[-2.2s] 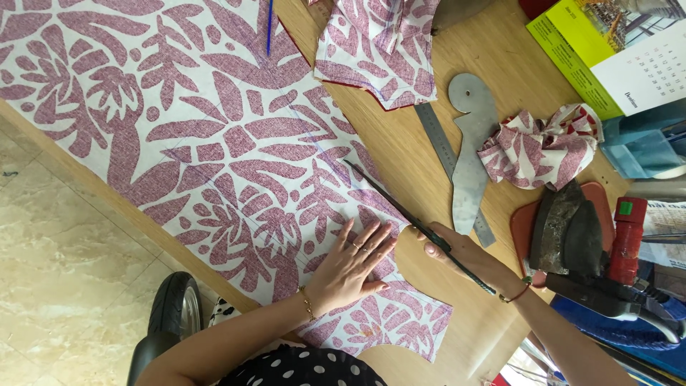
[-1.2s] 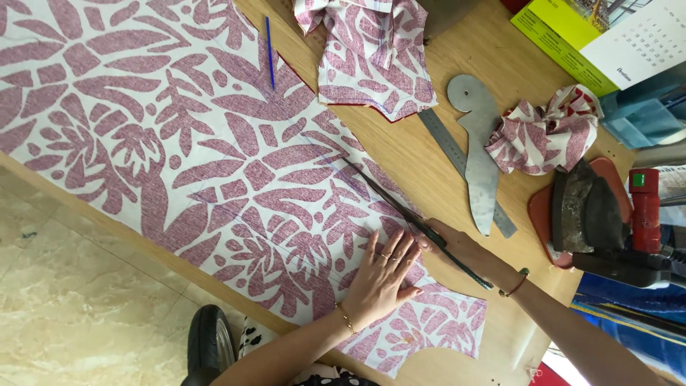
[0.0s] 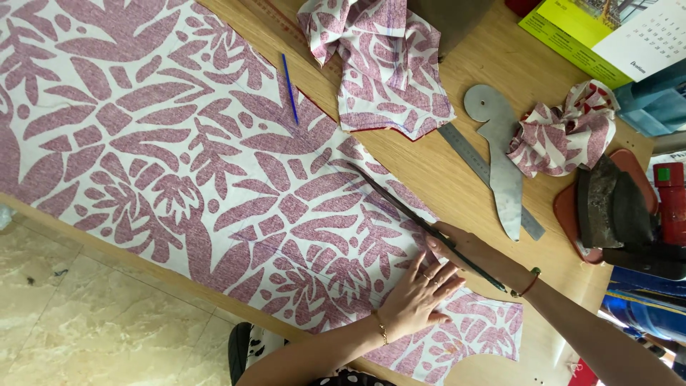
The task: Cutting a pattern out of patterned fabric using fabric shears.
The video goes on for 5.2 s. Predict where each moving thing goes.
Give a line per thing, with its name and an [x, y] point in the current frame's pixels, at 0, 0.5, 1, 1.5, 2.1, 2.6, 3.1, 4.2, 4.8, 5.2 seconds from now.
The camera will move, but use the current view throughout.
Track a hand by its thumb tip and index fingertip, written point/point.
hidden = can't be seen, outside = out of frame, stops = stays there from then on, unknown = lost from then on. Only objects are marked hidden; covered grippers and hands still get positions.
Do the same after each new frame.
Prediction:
large black fabric shears: [427, 226] [411, 216] [396, 210] [401, 214] [411, 222] [401, 218] [393, 212] [369, 181] [359, 167] [350, 161]
left hand: [449, 324]/[462, 277] [448, 326]/[462, 281] [449, 328]/[463, 285] [335, 187]/[331, 188] [346, 93]/[340, 94] [359, 263]/[359, 221] [365, 280]/[368, 234] [369, 279]/[371, 233] stops
right hand: [429, 240]/[428, 234] [409, 231]/[411, 232] [395, 225]/[400, 224] [403, 233]/[404, 231] [414, 243]/[414, 236] [403, 238]/[403, 230] [395, 228]/[393, 223] [370, 196]/[375, 195] [354, 179]/[365, 183] [346, 169]/[354, 180]

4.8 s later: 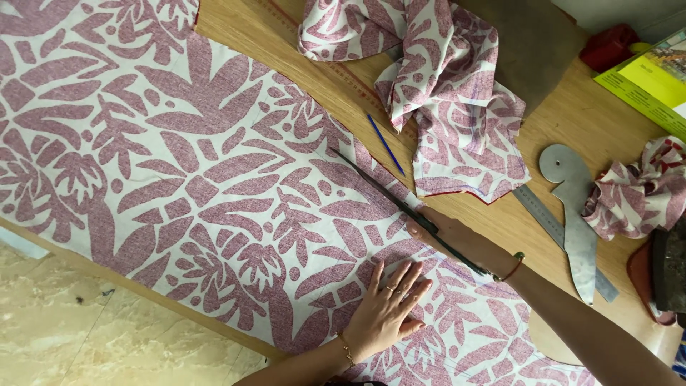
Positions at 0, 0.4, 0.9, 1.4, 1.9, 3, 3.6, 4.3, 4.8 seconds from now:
large black fabric shears: [412, 213] [403, 207] [389, 194] [379, 185] [373, 177] [383, 179] [352, 179] [337, 160] [336, 156]
left hand: [426, 325]/[429, 279] [428, 324]/[430, 278] [429, 324]/[431, 277] [431, 325]/[433, 278] [433, 325]/[435, 279] [416, 324]/[421, 282] [347, 274]/[346, 223] [350, 266]/[350, 217] [349, 265]/[349, 215]
right hand: [410, 229]/[417, 227] [401, 218]/[406, 224] [388, 208]/[395, 203] [375, 195]/[382, 196] [368, 184]/[376, 186] [388, 180]/[382, 193] [354, 201]/[355, 190] [334, 176]/[343, 171] [334, 165]/[341, 178]

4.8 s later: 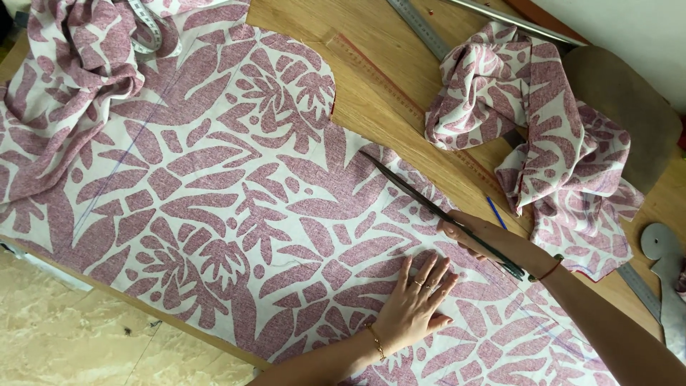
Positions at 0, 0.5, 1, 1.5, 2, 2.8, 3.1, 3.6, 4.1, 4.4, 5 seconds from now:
large black fabric shears: [442, 214] [425, 200] [405, 186] [404, 179] [387, 165] [369, 144] [366, 139] [358, 127] [339, 108] [334, 104] [330, 98]
left hand: [453, 322]/[456, 274] [454, 323]/[457, 274] [418, 250]/[413, 207] [415, 253]/[411, 207] [418, 248]/[414, 206] [419, 246]/[416, 203] [419, 245]/[416, 202] [420, 241]/[417, 197] stops
right hand: [446, 227]/[441, 234] [423, 213]/[425, 213] [407, 201]/[408, 200] [405, 190]/[406, 197] [386, 176]/[396, 179] [367, 151]/[378, 167] [363, 147]/[380, 162] [351, 134]/[364, 153] [332, 112]/[354, 138] [328, 107]/[353, 134] [324, 97]/[345, 127]

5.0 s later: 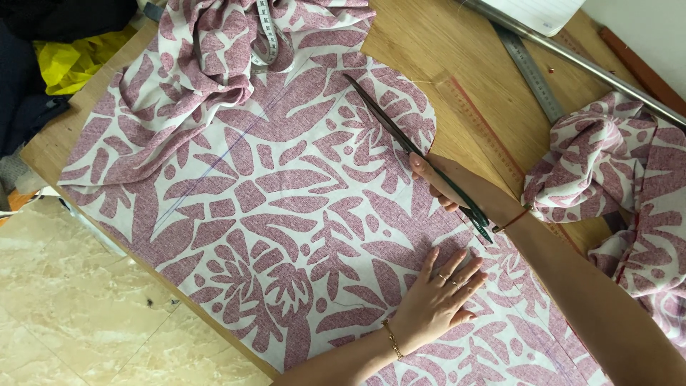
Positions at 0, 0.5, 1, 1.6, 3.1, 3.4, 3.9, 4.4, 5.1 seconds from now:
large black fabric shears: [418, 155] [411, 144] [409, 140] [404, 128] outside outside outside outside [130, 350]
left hand: [474, 319]/[484, 275] [476, 323]/[486, 277] [476, 322]/[486, 277] [478, 323]/[487, 279] [475, 324]/[482, 288] [476, 319]/[483, 284] [365, 358]/[373, 321] [184, 253]/[175, 213] [274, 138]/[285, 98]
right hand: [415, 157]/[423, 185] [407, 148]/[417, 176] [404, 143]/[415, 170] [393, 128]/[404, 157] outside outside unknown

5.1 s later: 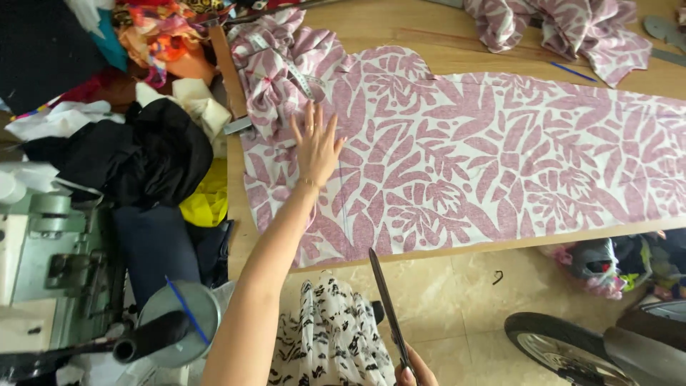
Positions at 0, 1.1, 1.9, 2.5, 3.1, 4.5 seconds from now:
large black fabric shears: [394, 327] [426, 322] [396, 348] [383, 346] [371, 329] [350, 297]
left hand: [346, 136]/[333, 111] [270, 183]/[246, 172] [316, 275]/[299, 262] [315, 268]/[310, 253] [324, 267]/[329, 256] [318, 261]/[330, 250]
right hand: [405, 369]/[397, 337] [437, 347]/[425, 324] [402, 364]/[390, 343] [389, 354]/[378, 335] [371, 342]/[362, 333] [346, 309]/[350, 293]

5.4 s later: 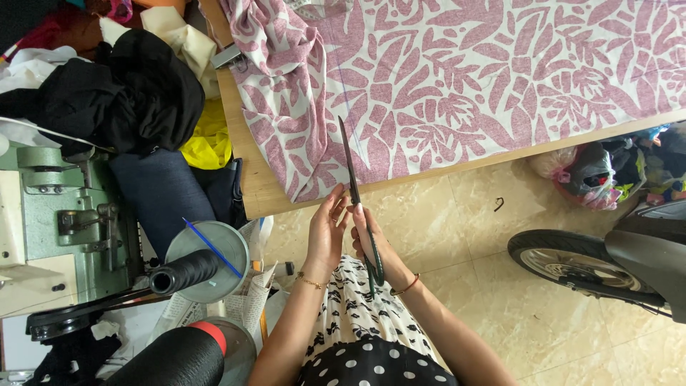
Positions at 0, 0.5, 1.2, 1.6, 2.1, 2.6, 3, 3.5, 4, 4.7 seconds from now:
large black fabric shears: [357, 206] [352, 194] [347, 186] [343, 170] [343, 171] [345, 177] [356, 187] [358, 189] [356, 185] [348, 173]
white measuring tape: [305, 4] [305, 4] [305, 4] [305, 4] [305, 4] outside [287, 2] [289, 13] [293, 40] [280, 30]
left hand: [329, 198]/[340, 187] [324, 202]/[336, 190] [314, 209]/[326, 194] [311, 215]/[323, 199] [309, 208]/[312, 196] [326, 52]/[323, 17] [315, 34]/[318, 30] [346, 77]/[324, 40] [314, 90]/[309, 76] [303, 95]/[299, 77]
right hand: [358, 209]/[347, 211] [351, 193]/[339, 205] [353, 183]/[337, 200] [344, 165]/[336, 189] [343, 163]/[332, 185] [347, 173]/[334, 191] [357, 186]/[346, 200] [357, 195]/[348, 203] [353, 187]/[349, 204] [347, 178]/[343, 194]

